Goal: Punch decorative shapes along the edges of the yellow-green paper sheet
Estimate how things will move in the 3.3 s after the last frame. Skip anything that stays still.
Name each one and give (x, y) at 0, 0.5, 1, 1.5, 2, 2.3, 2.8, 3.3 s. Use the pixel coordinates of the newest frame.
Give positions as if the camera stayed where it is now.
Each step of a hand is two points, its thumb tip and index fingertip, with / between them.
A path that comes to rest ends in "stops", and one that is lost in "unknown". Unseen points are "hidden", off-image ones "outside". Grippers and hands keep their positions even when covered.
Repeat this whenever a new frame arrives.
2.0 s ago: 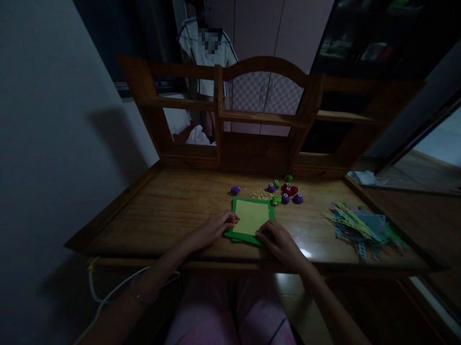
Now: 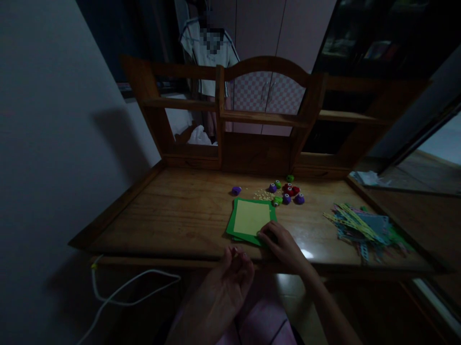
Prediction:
yellow-green paper sheet: (252, 218) (252, 218) (252, 218) (252, 218) (251, 218) (248, 218) (249, 211) (281, 201)
left hand: (231, 246)/(233, 250) (279, 232)/(282, 231) (348, 218)/(344, 226) (220, 249)/(220, 234) (223, 240)/(235, 233) (218, 253)/(235, 241) (224, 248)/(234, 239) (224, 251)/(234, 240)
right hand: (263, 234)/(262, 237) (263, 237)/(261, 236) (269, 235)/(264, 227) (266, 240)/(266, 229) (263, 241)/(260, 232) (262, 238)/(258, 236) (269, 226)/(262, 221) (304, 207)/(297, 204)

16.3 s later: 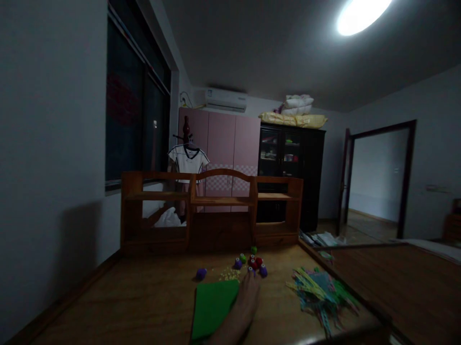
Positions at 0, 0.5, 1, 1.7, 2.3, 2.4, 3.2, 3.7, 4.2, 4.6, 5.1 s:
yellow-green paper sheet: hidden hidden (253, 255) (241, 249) (232, 245) (230, 248) (226, 254) (226, 257) (227, 264) stops
small green craft punch: hidden (264, 306) (199, 308) (203, 248) (209, 247) (208, 246) (209, 247) (209, 249) stops
left hand: (260, 289)/(263, 273) (271, 316)/(267, 302) (205, 298)/(208, 291) (208, 245)/(207, 240) (211, 248)/(211, 243) (211, 248)/(210, 245) (210, 249)/(211, 245) (212, 253)/(210, 247) (212, 251)/(212, 251) stops

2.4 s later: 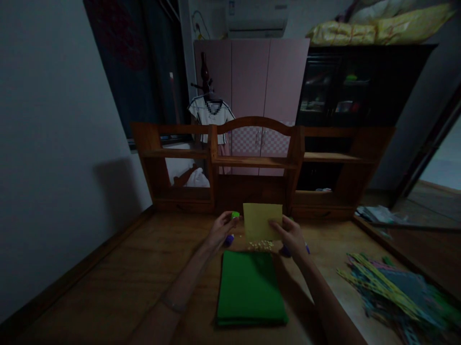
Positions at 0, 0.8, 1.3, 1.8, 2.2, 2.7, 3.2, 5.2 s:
yellow-green paper sheet: (262, 221) (257, 228) (257, 231) (258, 239) (258, 239) (258, 239) (257, 240) hidden
right hand: (273, 222)/(271, 219) (267, 228)/(265, 225) (265, 231)/(263, 227) (265, 232)/(261, 230) stops

